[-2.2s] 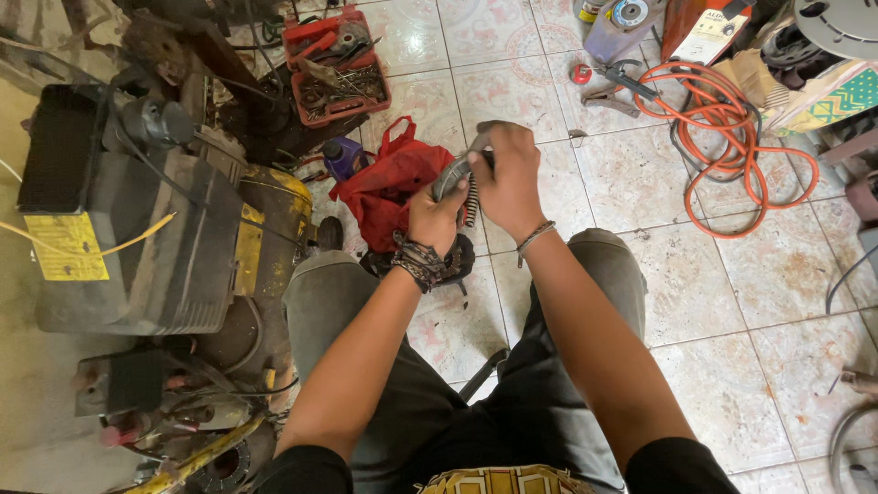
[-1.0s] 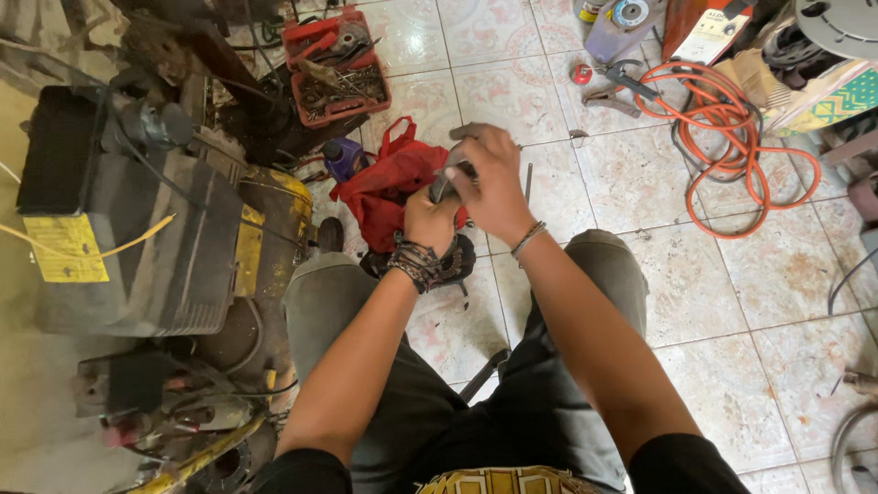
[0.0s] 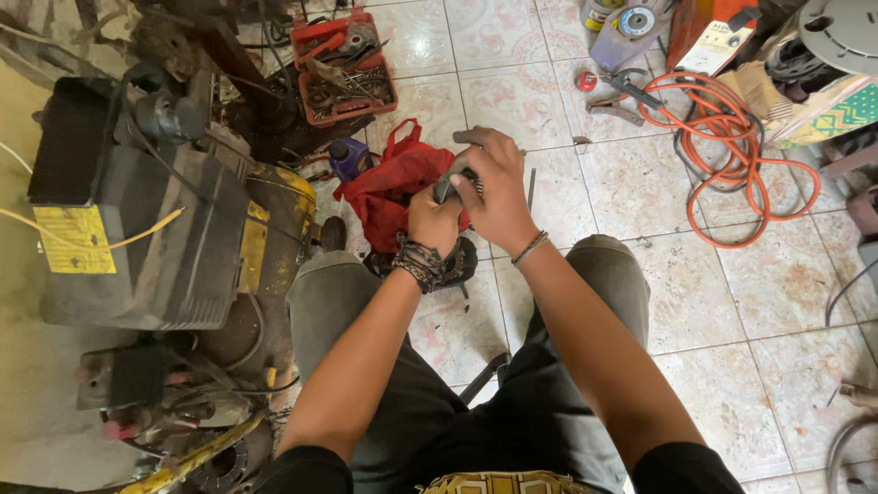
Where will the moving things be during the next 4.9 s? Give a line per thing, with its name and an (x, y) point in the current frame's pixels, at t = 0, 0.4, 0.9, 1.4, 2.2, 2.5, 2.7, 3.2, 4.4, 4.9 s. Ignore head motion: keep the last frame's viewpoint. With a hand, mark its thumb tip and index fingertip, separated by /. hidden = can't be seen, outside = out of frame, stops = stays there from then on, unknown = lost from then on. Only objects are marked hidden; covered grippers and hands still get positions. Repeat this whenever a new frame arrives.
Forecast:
curved grey metal brake shoe: (447, 182) (452, 178) (452, 178) (451, 181) (452, 180) (454, 178) (451, 176) (449, 180) (456, 180) (468, 170)
small piece of sandpaper: (457, 166) (472, 151) (475, 152) (470, 157) (472, 157) (475, 152) (471, 153) (464, 162) (477, 150) (494, 145)
right hand: (453, 173)/(456, 174) (469, 160)/(474, 157) (471, 162)/(476, 156) (468, 164)/(469, 161) (467, 165)/(472, 161) (472, 159)/(476, 158) (466, 158)/(468, 160) (462, 165)/(462, 169) (474, 156)/(477, 153) (498, 147)/(500, 147)

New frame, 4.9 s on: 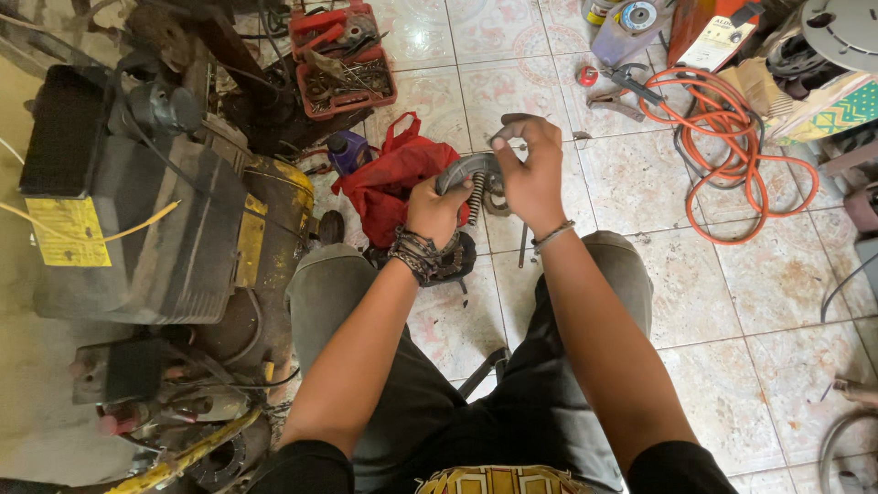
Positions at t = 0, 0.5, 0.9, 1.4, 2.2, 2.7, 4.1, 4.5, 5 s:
curved grey metal brake shoe: (466, 165) (461, 169) (453, 179) (458, 178) (453, 175) (450, 180) (446, 173) (463, 169) (460, 168)
small piece of sandpaper: (494, 139) (483, 145) (463, 158) (476, 149) (476, 148) (471, 156) (470, 149) (485, 150) (484, 141)
right hand: (498, 141)/(500, 141) (485, 144)/(485, 147) (458, 165)/(461, 164) (469, 156)/(474, 155) (472, 154)/(476, 153) (464, 164)/(469, 159) (465, 157)/(469, 153) (492, 143)/(486, 146) (493, 138)/(492, 139)

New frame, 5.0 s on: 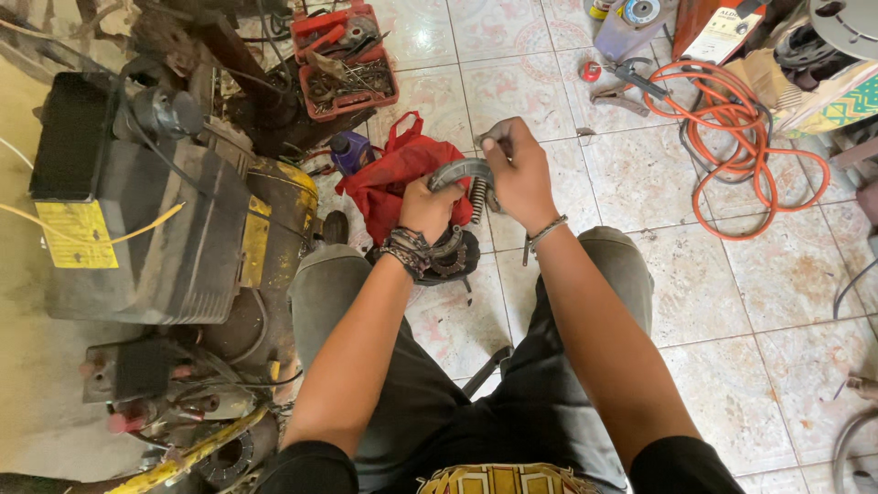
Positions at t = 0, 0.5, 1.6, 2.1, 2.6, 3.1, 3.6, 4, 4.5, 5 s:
curved grey metal brake shoe: (460, 167) (444, 178) (441, 191) (444, 190) (448, 185) (449, 182) (455, 167) (456, 171) (463, 173) (439, 153)
small piece of sandpaper: (481, 140) (458, 158) (448, 177) (449, 178) (464, 168) (471, 158) (477, 150) (475, 153) (485, 147) (496, 145)
left hand: (463, 189)/(455, 197) (458, 196)/(455, 199) (452, 195)/(459, 206) (454, 201)/(463, 205) (456, 202)/(457, 205) (457, 204)/(453, 205) (445, 190)/(440, 193) (455, 194)/(448, 200) (454, 196)/(448, 198) (442, 172)/(429, 178)
right hand: (491, 137)/(490, 138) (454, 166)/(458, 164) (440, 188)/(448, 182) (442, 190)/(450, 181) (455, 180)/(463, 174) (464, 171)/(470, 168) (478, 153)/(476, 149) (475, 158)/(478, 155) (483, 147)/(486, 143) (503, 138)/(500, 144)

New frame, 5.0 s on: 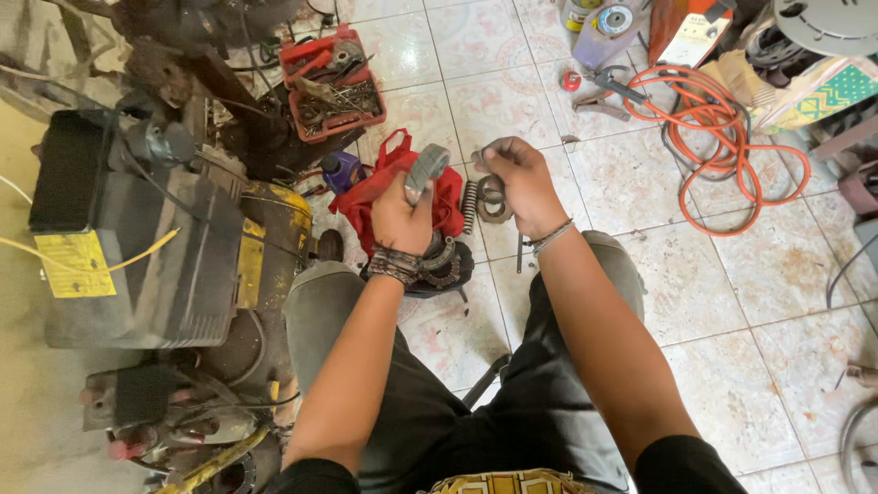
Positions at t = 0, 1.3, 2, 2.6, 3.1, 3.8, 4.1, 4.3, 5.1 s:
curved grey metal brake shoe: (427, 167) (487, 171) (471, 179) (477, 177) (476, 179) (475, 184) stops
small piece of sandpaper: (480, 158) (497, 160) (502, 164) (486, 160) (485, 161) (480, 164) stops
left hand: (430, 186)/(418, 193) (467, 161)/(475, 182) (456, 170)/(454, 184) (472, 173)/(469, 188) (465, 176)/(461, 183) (469, 180)/(457, 186) (461, 179)/(454, 185) (467, 185)/(457, 188) (470, 193)/(460, 196)
right hand: (486, 151)/(483, 156) (495, 163)/(496, 166) (508, 162)/(509, 163) (487, 160)/(489, 160) (486, 161)/(487, 162) (483, 164)/(485, 165) (478, 167)/(481, 167) (480, 165)/(483, 166) (480, 173)/(484, 172)

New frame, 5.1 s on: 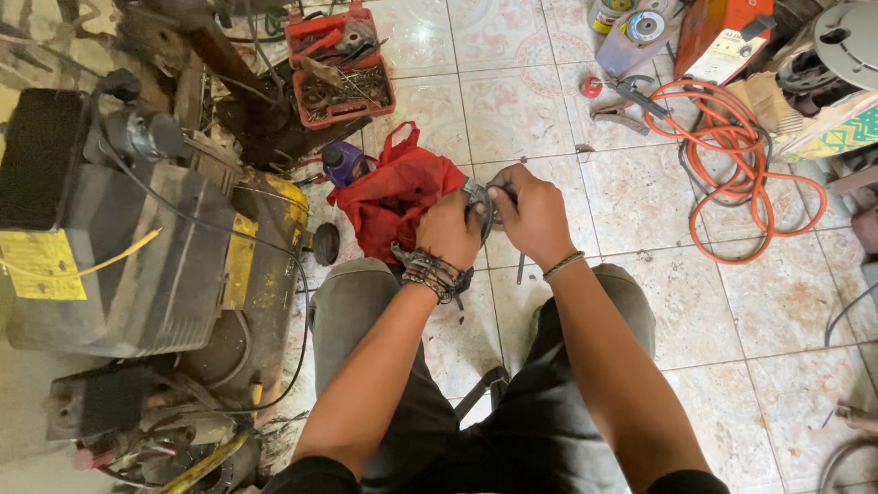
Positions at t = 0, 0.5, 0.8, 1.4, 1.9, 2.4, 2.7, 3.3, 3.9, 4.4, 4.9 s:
curved grey metal brake shoe: (484, 203) (483, 203) (479, 203) (475, 201) (480, 205) (482, 205) (477, 201) (471, 196) (466, 191) (462, 182) (457, 179)
small piece of sandpaper: (492, 187) (489, 188) (488, 190) (486, 193) (488, 190) (489, 189) (484, 191) (479, 192) (479, 192) (477, 193) (475, 211)
left hand: (479, 207)/(468, 208) (475, 211)/(467, 209) (472, 207)/(465, 204) (468, 201)/(461, 202) (471, 205)/(461, 206) (475, 203)/(466, 206) (468, 198)/(461, 206) (459, 190)/(453, 197) (454, 187)/(449, 190) (451, 180)/(447, 186) (441, 178)/(443, 185)
right hand: (493, 191)/(497, 189) (493, 195)/(497, 190) (492, 196)/(496, 194) (486, 199)/(490, 195) (491, 195)/(496, 191) (493, 195)/(499, 193) (488, 195)/(494, 196) (483, 195)/(494, 197) (483, 197)/(491, 195) (479, 198)/(487, 197) (473, 217)/(489, 214)

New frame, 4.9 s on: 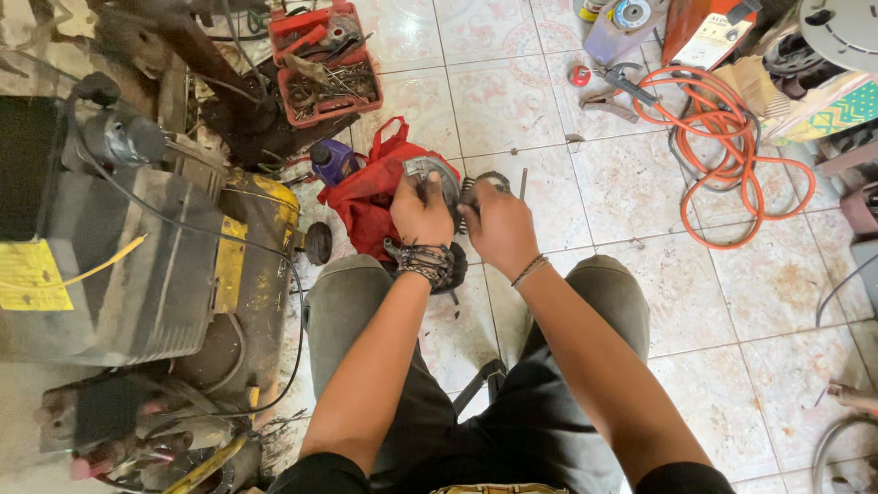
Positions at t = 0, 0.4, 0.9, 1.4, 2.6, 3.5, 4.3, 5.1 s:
curved grey metal brake shoe: (443, 172) (439, 169) (436, 168) (429, 168) (425, 167) (424, 171) (425, 159) (430, 156)
small piece of sandpaper: (462, 203) (458, 193) (460, 193) (453, 213) (449, 206) (451, 203) (459, 191) (479, 178)
left hand: (426, 171)/(429, 178) (426, 173)/(425, 181) (418, 166)/(422, 174) (412, 170)/(416, 179) (401, 170)/(408, 177) (401, 171)/(405, 175) (392, 168)/(394, 176) (452, 171)/(442, 187)
right hand: (461, 209)/(477, 205) (460, 196)/(471, 195) (461, 198)/(472, 194) (454, 220)/(467, 213) (451, 209)/(458, 204) (452, 206)/(457, 204) (459, 193)/(455, 198) (486, 177)/(485, 179)

